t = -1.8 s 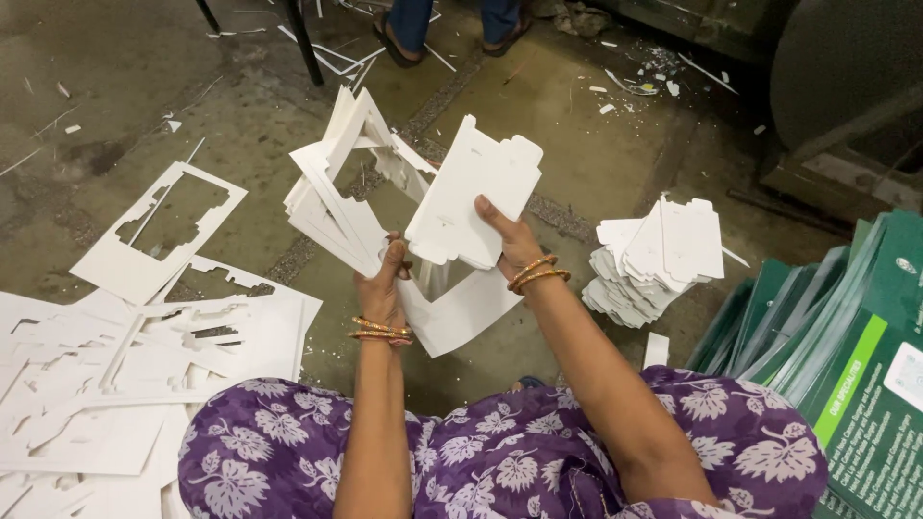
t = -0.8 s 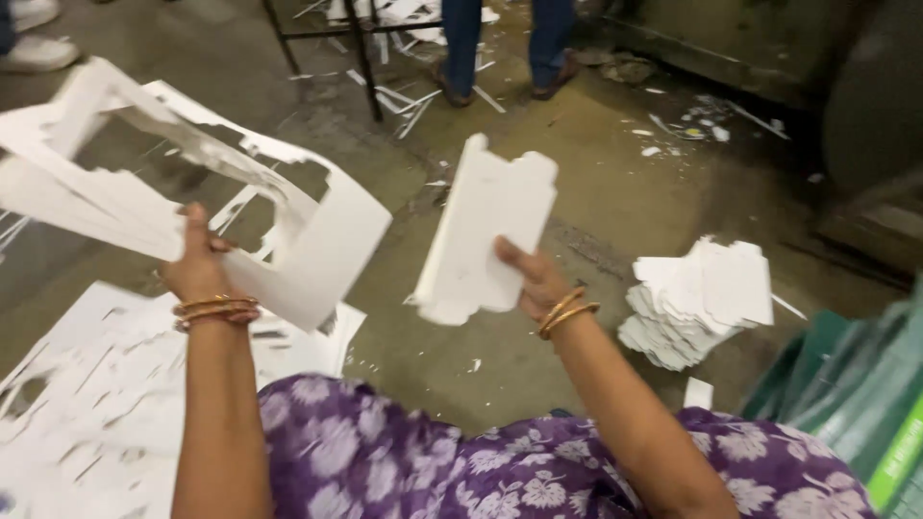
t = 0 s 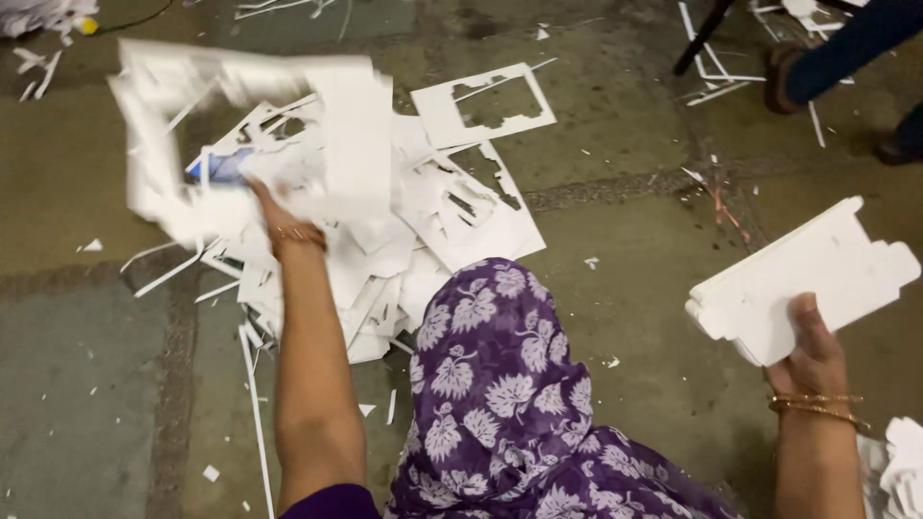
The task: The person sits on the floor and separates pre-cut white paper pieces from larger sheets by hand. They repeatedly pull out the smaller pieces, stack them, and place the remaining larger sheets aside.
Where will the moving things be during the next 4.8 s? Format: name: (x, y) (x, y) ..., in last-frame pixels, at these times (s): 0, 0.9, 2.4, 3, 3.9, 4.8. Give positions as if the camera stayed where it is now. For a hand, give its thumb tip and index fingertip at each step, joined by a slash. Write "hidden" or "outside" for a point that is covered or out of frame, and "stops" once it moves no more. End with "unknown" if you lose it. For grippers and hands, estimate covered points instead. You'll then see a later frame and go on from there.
bunch of white paper offcut frames: (257, 137) (537, 177) stops
small stack of white die-cut paper pieces: (800, 281) (680, 291) (638, 300) (763, 296) (785, 307) (769, 337)
left hand: (249, 177)/(292, 193) (683, 274)/(661, 250) (638, 283)/(628, 280) (756, 285)/(752, 274) (773, 297)/(769, 283) (771, 312)/(763, 309)
right hand: (805, 298)/(788, 274) (669, 305)/(674, 291) (644, 314)/(646, 308) (811, 290)/(897, 251) (895, 326)/(882, 301) (902, 324)/(897, 303)

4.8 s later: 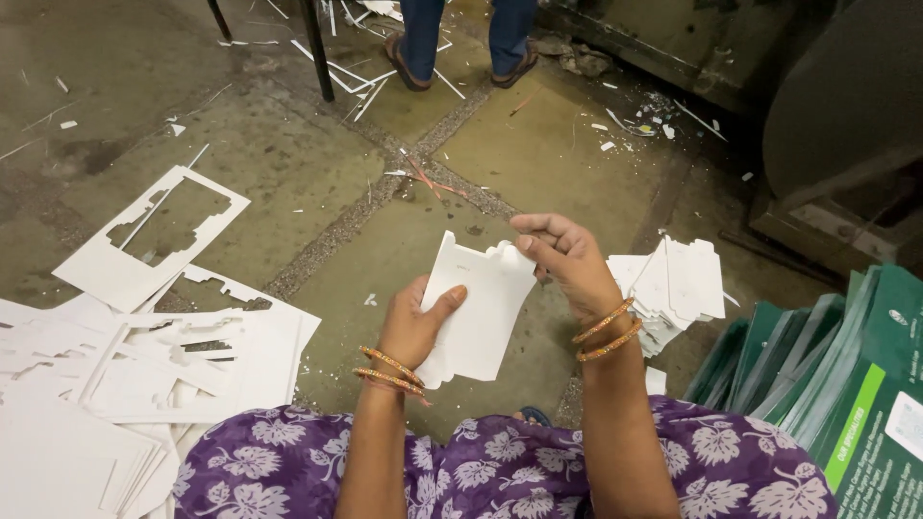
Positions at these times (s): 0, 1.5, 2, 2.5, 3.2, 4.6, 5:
small stack of white die-cut paper pieces: (476, 307) (407, 267) (381, 261) (400, 258) (355, 249) (439, 263) (454, 267)
left hand: (461, 291)/(461, 286) (381, 263)/(385, 252) (352, 263)/(348, 244) (368, 258)/(383, 252) (328, 262)/(351, 225) (419, 276)/(444, 258) (437, 268)/(439, 251)
right hand: (525, 241)/(516, 225) (474, 281)/(469, 244) (443, 316)/(439, 274) (429, 331)/(409, 279) (393, 385)/(361, 336) (416, 318)/(405, 309) (450, 283)/(459, 242)

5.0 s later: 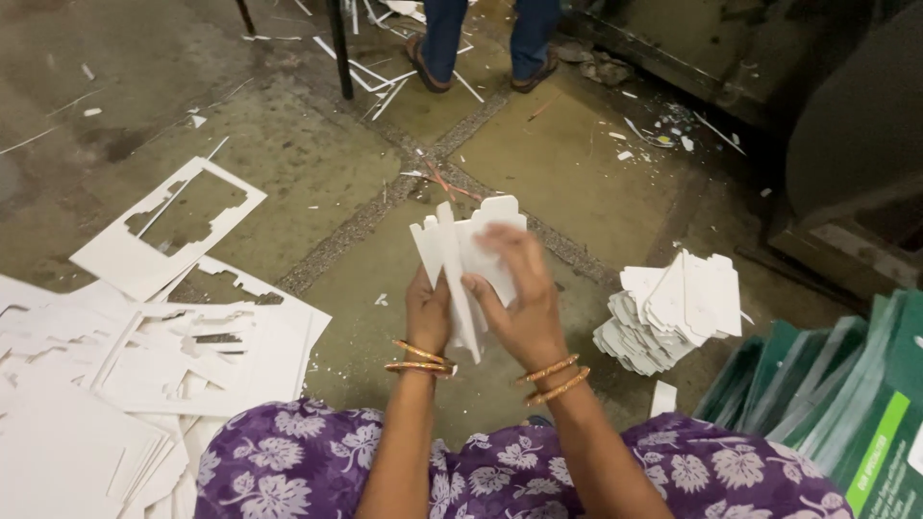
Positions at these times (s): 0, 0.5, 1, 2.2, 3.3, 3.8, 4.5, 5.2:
small stack of white die-cut paper pieces: (466, 267) (476, 277) (477, 279) (464, 266) (448, 301) (450, 298) (664, 233) (678, 294)
left hand: (447, 267)/(449, 250) (455, 266)/(462, 254) (457, 266)/(463, 255) (439, 265)/(443, 248) (404, 259)/(424, 249) (418, 245)/(438, 232) (411, 255)/(406, 247) (522, 331)/(509, 303)
right hand: (463, 283)/(474, 242) (485, 282)/(523, 207) (489, 281)/(524, 219) (509, 259)/(512, 222) (469, 282)/(458, 262) (469, 277)/(464, 254) (700, 224)/(690, 231) (709, 280)/(706, 283)

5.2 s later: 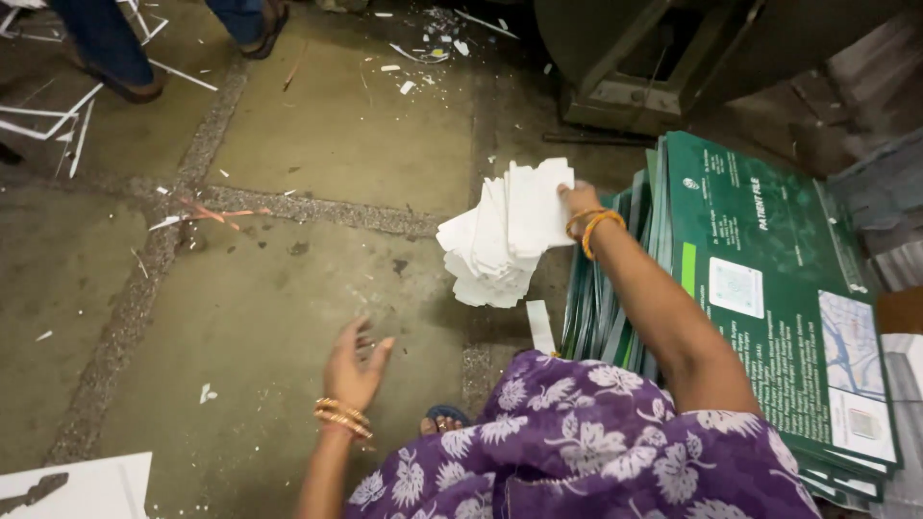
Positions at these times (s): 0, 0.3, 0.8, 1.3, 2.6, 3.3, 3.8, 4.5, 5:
small stack of white die-cut paper pieces: (538, 206) (519, 223) (510, 238) (514, 248) (493, 221) (358, 342) (366, 361) (359, 356) (377, 347)
left hand: (389, 341)/(364, 317) (471, 286)/(428, 223) (470, 255)/(430, 241) (462, 259)/(425, 253) (425, 277)/(409, 262) (367, 383)/(322, 359) (379, 382)/(330, 367) (376, 395)/(303, 375) (400, 381)/(327, 346)
right hand: (558, 182)/(557, 184) (536, 207)/(555, 209) (527, 235)/(546, 252) (520, 238)/(538, 261) (510, 223)/(502, 216) (376, 345)/(366, 318) (380, 383)/(369, 366) (381, 368)/(366, 319) (387, 364)/(377, 318)

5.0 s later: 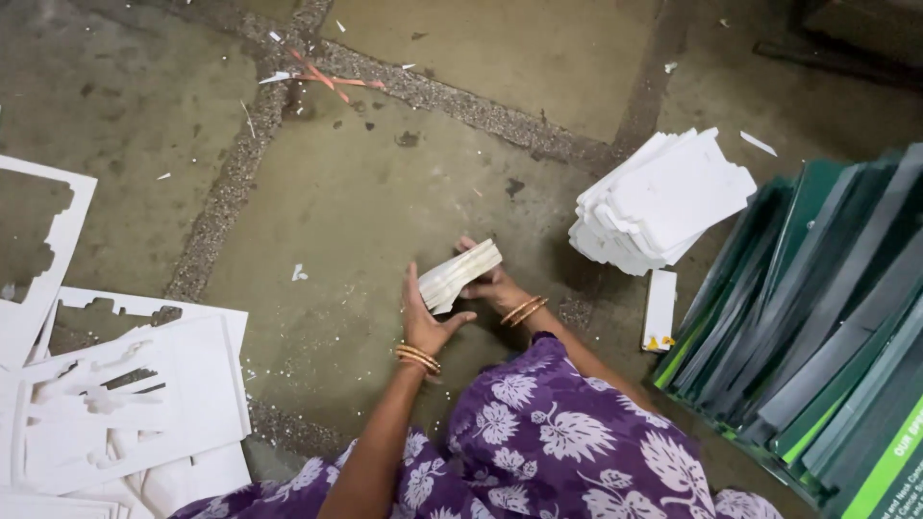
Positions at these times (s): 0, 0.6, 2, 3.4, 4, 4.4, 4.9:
small stack of white die-cut paper pieces: (459, 275) (445, 273) (473, 287) (457, 287) (461, 269) (516, 182) (550, 145)
left hand: (476, 318)/(408, 263) (471, 301)/(403, 266) (455, 305)/(447, 279) (420, 306)/(416, 277) (436, 293)/(429, 295) (489, 205)/(483, 208) (567, 138)/(519, 118)
right hand: (465, 295)/(466, 241) (470, 271)/(467, 231) (505, 293)/(493, 269) (501, 299)/(485, 262) (532, 269)/(527, 255) (554, 299)/(545, 292) (713, 289)/(716, 278)

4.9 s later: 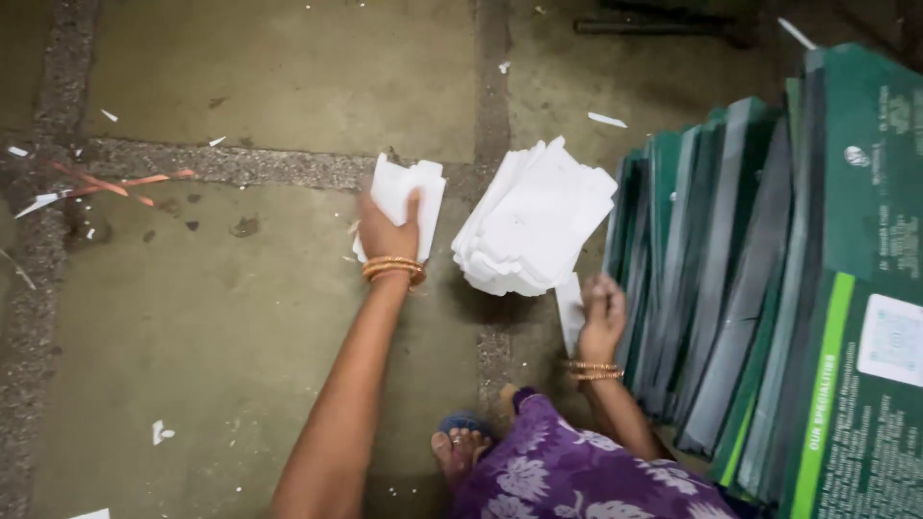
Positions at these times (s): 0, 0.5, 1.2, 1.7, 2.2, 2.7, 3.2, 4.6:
small stack of white die-cut paper pieces: (404, 206) (383, 225) stops
thick stack of white die-cut paper pieces: (537, 216) (541, 251) (436, 346) (361, 344) (341, 365) (346, 376) (356, 389) (371, 396)
left hand: (420, 191)/(368, 181) (548, 281)/(486, 258) (422, 409)/(376, 351) (357, 398)/(317, 342) (226, 391)/(289, 369) (238, 397)/(301, 384) (267, 413)/(262, 377) (327, 400)/(305, 385)
right hand: (600, 290)/(600, 276) (581, 273)/(566, 271) (470, 387)/(464, 352) (409, 380)/(420, 306) (393, 382)/(375, 289) (395, 383)/(380, 275) (398, 413)/(378, 320) (408, 407)/(394, 325)

